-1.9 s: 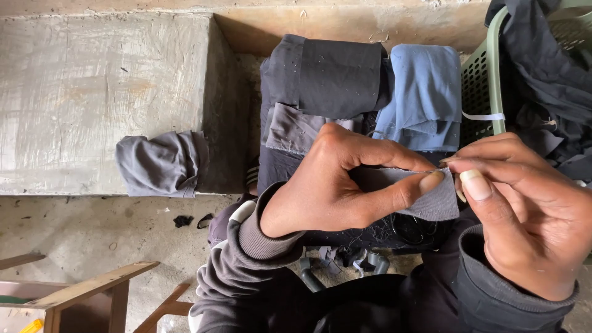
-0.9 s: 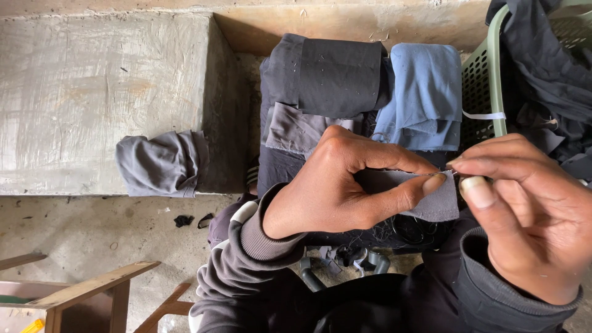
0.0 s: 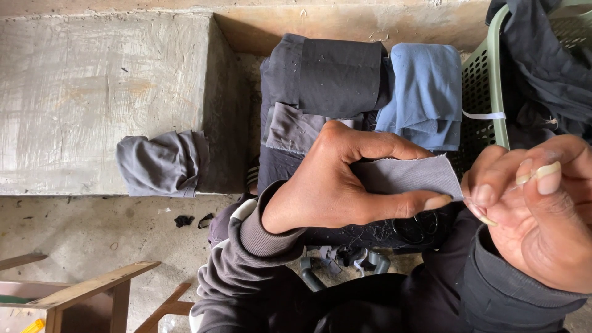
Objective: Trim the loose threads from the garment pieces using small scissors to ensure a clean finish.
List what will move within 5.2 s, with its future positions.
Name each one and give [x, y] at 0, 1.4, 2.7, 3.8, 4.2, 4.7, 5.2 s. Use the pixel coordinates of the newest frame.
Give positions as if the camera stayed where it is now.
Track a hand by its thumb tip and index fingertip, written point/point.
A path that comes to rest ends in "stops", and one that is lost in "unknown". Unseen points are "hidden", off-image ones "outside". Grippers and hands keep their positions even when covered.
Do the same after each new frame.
grey fabric strip: [412, 177] [461, 166] [461, 155] [421, 191] [419, 172] [409, 175] [408, 169]
left hand: [436, 205]/[428, 167] [422, 211]/[416, 146] [397, 254]/[452, 209] [428, 187]/[396, 189] [428, 186]/[394, 152] [431, 206]/[433, 159] [428, 195]/[428, 149]
right hand: [543, 174]/[528, 176] [527, 163]/[533, 152] [513, 150]/[523, 142] [458, 207]/[454, 204] [462, 191]/[465, 193] [462, 185]/[456, 194] [483, 195]/[467, 181]

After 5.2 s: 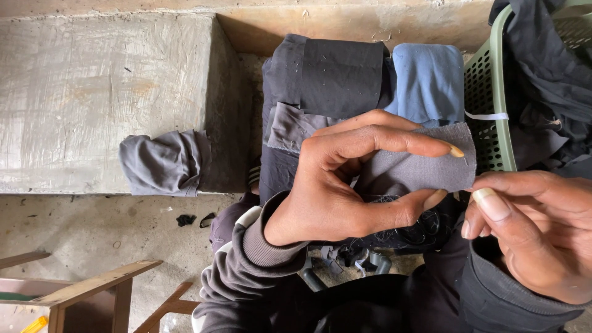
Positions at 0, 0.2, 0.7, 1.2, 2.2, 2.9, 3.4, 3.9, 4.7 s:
grey fabric strip: [416, 169] [416, 170] [416, 170] [417, 170] [417, 169] [418, 167] [422, 169] [424, 183] [449, 182]
left hand: [437, 196]/[439, 149] [436, 196]/[437, 150] [437, 195]/[439, 150] [439, 195]/[443, 149] [439, 195]/[442, 147] [439, 193]/[444, 147] [439, 197]/[450, 153] [437, 177]/[437, 143] [442, 170]/[448, 172]
right hand: [491, 196]/[475, 182] [486, 197]/[475, 183] [485, 194]/[475, 184] [483, 191]/[476, 181] [482, 196]/[474, 177] [495, 187]/[483, 172] [466, 182]/[474, 179] [471, 188]/[476, 184] [523, 172]/[514, 150]

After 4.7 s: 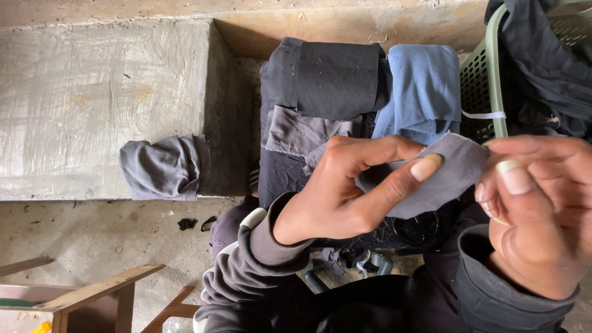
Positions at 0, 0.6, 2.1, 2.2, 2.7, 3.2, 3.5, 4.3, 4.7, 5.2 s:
grey fabric strip: [437, 180] [409, 171] [381, 155] [381, 157] [380, 157] [374, 156] [376, 155] [379, 157] [384, 168] [390, 172]
small metal thread snips: hidden hidden hidden [465, 189] [494, 187] [499, 189] [494, 183] [494, 189] [478, 192] [463, 195]
left hand: [429, 169]/[436, 171] [437, 189]/[438, 143] [414, 179]/[406, 150] [418, 184]/[412, 156] [410, 171]/[410, 178] [409, 181]/[416, 145] [410, 181]/[414, 148] [413, 183]/[419, 151] [421, 193]/[426, 143] [429, 196]/[435, 141]
right hand: [512, 170]/[504, 148] [471, 179]/[475, 183] [450, 185]/[456, 183] [443, 193]/[450, 193] [494, 190]/[470, 180] [460, 187]/[465, 159] [441, 200]/[489, 192] [461, 188]/[489, 196] [511, 199]/[479, 194] [480, 200]/[461, 227]

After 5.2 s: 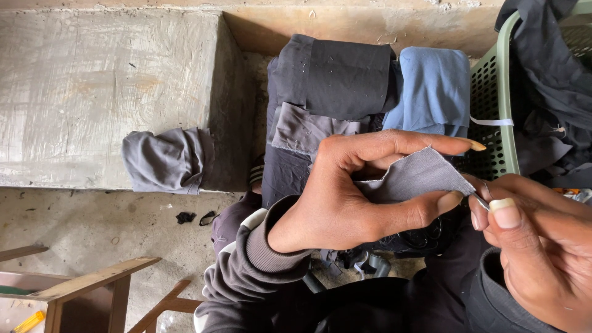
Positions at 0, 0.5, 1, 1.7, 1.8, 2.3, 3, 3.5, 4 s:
right hand: [504, 208]/[480, 234] [500, 206]/[475, 227] [501, 201]/[484, 234] [497, 200]/[466, 200] [498, 201]/[465, 204] [500, 200]/[473, 222] [502, 196]/[473, 218] [500, 196]/[471, 213] [499, 195]/[469, 212]

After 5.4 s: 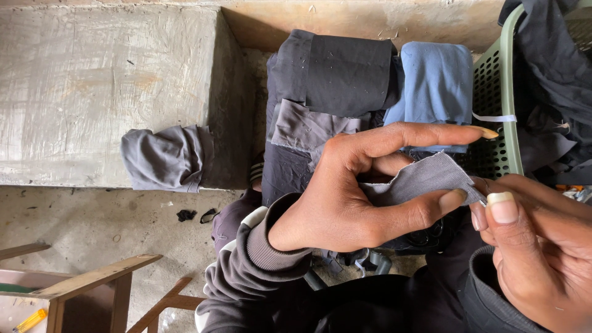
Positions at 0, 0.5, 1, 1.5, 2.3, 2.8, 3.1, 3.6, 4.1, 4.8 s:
right hand: [501, 196]/[474, 220] [502, 195]/[475, 225] [499, 193]/[468, 212] [501, 194]/[467, 207] [500, 196]/[463, 198] [501, 193]/[465, 207] [504, 196]/[471, 215] [502, 195]/[475, 227] stops

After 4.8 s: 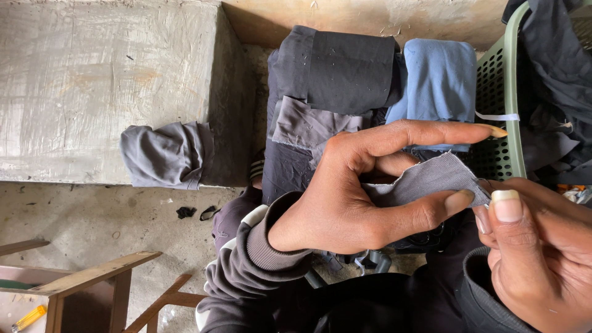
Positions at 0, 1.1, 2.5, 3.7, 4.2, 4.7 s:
small metal thread snips: [487, 202] [484, 197] [486, 198] [498, 211] stops
left hand: [465, 203]/[485, 136] [464, 198]/[484, 132] [466, 198]/[486, 134] [464, 199]/[461, 191] stops
right hand: [506, 196]/[478, 228] [503, 193]/[477, 229] [507, 193]/[477, 221] [522, 208]/[489, 240] [519, 205]/[486, 235] [520, 205]/[492, 239]

